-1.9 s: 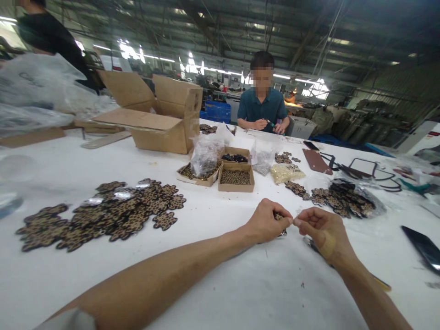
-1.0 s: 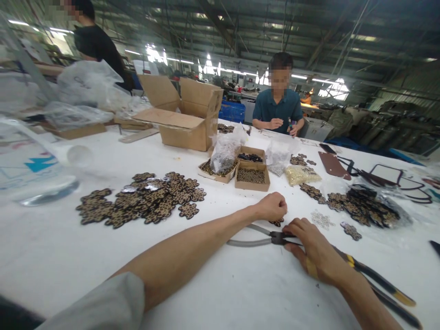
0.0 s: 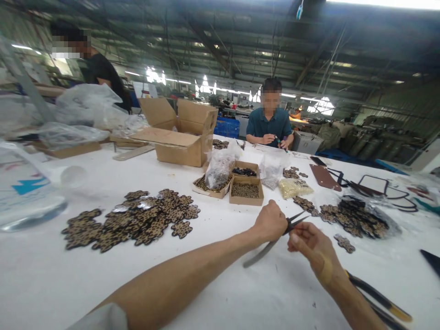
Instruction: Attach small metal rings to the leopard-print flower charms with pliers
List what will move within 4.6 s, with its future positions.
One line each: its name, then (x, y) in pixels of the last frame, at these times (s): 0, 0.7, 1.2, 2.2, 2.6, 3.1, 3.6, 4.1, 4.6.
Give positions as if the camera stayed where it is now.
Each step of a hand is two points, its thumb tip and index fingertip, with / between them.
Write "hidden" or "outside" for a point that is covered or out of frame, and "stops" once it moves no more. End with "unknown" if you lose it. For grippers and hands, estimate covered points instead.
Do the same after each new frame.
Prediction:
grey-handled pliers: (285, 227) (296, 213) (284, 222) (287, 226) (283, 227) (285, 226) stops
left hand: (281, 214)/(279, 212) (282, 200)/(282, 201) (277, 194)/(277, 195) (280, 193)/(279, 194) (280, 193)/(280, 194) (284, 197)/(283, 198) stops
right hand: (291, 239)/(293, 232) (292, 264)/(278, 232) (296, 275)/(275, 235) (289, 261)/(278, 233) (296, 276)/(277, 227) (301, 282)/(280, 229) (301, 278)/(282, 235) (299, 278)/(280, 233) (306, 285)/(282, 234)

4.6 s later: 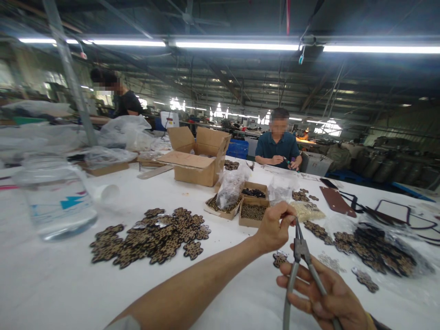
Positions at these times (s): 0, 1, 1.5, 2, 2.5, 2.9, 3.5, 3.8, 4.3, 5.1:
grey-handled pliers: (300, 253) (302, 253) (300, 253) (301, 255) (331, 242) (341, 246) (338, 258) stops
left hand: (295, 218)/(298, 220) (298, 214)/(298, 213) (297, 216)/(301, 216) (300, 217)/(302, 221) (324, 250)/(311, 228) (335, 320)/(315, 264) (332, 305)/(317, 267) (329, 303)/(317, 267) (326, 307)/(316, 268) (316, 305)/(315, 270)
right hand: (323, 315)/(296, 258) (322, 313)/(296, 257) (306, 298)/(294, 261) (309, 303)/(297, 262) (325, 276)/(322, 243) (326, 269)/(329, 246) (316, 256)/(323, 253) (314, 257)/(323, 253) (312, 258)/(322, 253) (345, 242)/(332, 239)

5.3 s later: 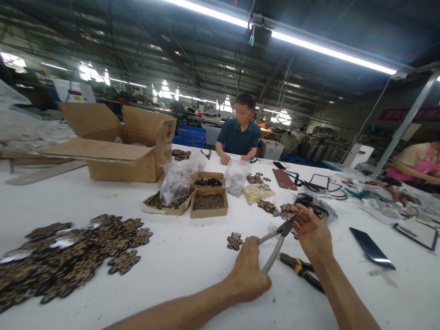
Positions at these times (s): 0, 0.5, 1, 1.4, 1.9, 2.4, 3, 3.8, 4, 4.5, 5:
grey-handled pliers: (284, 230) (284, 231) (278, 234) (276, 237) (277, 236) (275, 236) stops
small metal ring: (300, 212) (299, 215) (293, 217) (291, 219) (291, 219) (289, 222) stops
left hand: (261, 283)/(262, 252) (265, 281)/(264, 252) (260, 276)/(261, 247) (262, 288)/(258, 243) (260, 280)/(263, 240) (253, 275)/(261, 247) (257, 286)/(256, 235) (255, 279)/(255, 236) stops
right hand: (308, 210)/(299, 207) (302, 215)/(300, 211) (297, 217)/(296, 214) (296, 220)/(294, 215) (296, 218)/(294, 213) (297, 222)/(294, 214) (296, 224)/(294, 218) (294, 221)/(291, 216) stops

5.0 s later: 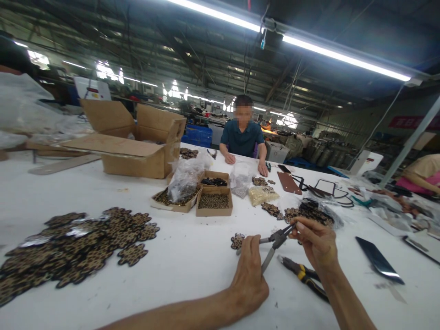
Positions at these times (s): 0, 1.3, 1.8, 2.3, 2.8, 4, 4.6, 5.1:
left hand: (255, 279)/(259, 238) (255, 277)/(259, 237) (255, 279)/(259, 238) (254, 280)/(259, 238) (263, 275)/(263, 233) (266, 263)/(264, 237) (266, 262)/(265, 238) (266, 268)/(273, 250)
right hand: (300, 226)/(298, 220) (299, 228)/(297, 221) (300, 226)/(296, 221) (297, 227)/(296, 221) (260, 239)/(258, 237) (262, 235)/(269, 237) (262, 236)/(269, 238) (273, 230)/(272, 224)

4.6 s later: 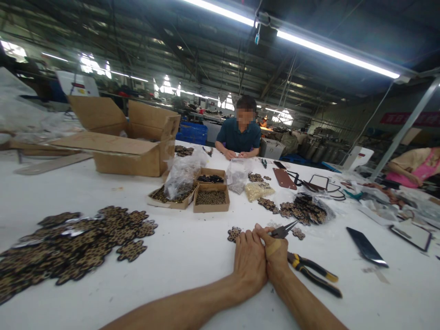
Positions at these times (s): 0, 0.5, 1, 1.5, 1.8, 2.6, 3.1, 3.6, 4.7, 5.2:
grey-handled pliers: (278, 233) (271, 224) (275, 225) (277, 228) (280, 233) (269, 233) (268, 234) (268, 235) (266, 232) (260, 216)
small metal ring: hidden hidden (282, 207) (286, 210) (290, 213) hidden hidden hidden hidden hidden
left hand: (262, 253)/(260, 231) (262, 258)/(268, 242) (248, 266)/(283, 270) (250, 270)/(282, 276) (251, 272)/(283, 281) (258, 272)/(275, 274) (260, 277)/(273, 277) (260, 280)/(276, 278) (258, 282)/(273, 273) (254, 262)/(271, 249)
right hand: (257, 229)/(264, 231) (268, 223)/(267, 217) (286, 217)/(286, 207) (290, 214)/(288, 208) (295, 214)/(292, 210) (256, 236)/(258, 241) (255, 239)/(260, 250) (254, 239)/(260, 247) (252, 242)/(258, 244) (290, 225)/(292, 227)

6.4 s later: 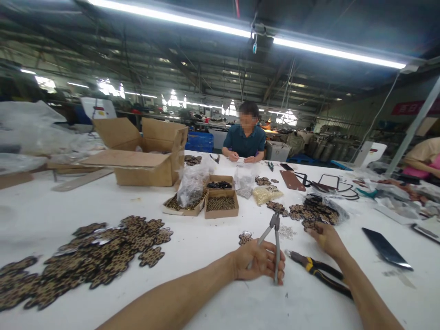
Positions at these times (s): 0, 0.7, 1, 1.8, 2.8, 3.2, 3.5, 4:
grey-handled pliers: (274, 224) (287, 229) (289, 231) (295, 234) (298, 235) (300, 240) (303, 244) (286, 254)
small metal ring: hidden (293, 212) (296, 214) (304, 215) (308, 214) (311, 219) hidden hidden
leopard-print flower charm: (311, 225) (315, 215) (311, 217) (313, 217) (317, 220) (323, 228) (328, 235) (321, 236)
left hand: (263, 269)/(283, 261) (268, 276)/(292, 270) (269, 279)/(294, 273) (278, 285)/(294, 276) (280, 289)/(296, 279) (284, 292)/(295, 283) (280, 280)/(303, 276) (253, 267)/(270, 273)
right hand: (306, 228)/(316, 233) (314, 214)/(313, 208) (310, 215)/(309, 209) (311, 214)/(310, 208) (315, 218)/(310, 210) (316, 221)/(310, 216) (319, 227)/(314, 225) (312, 229)/(308, 225)

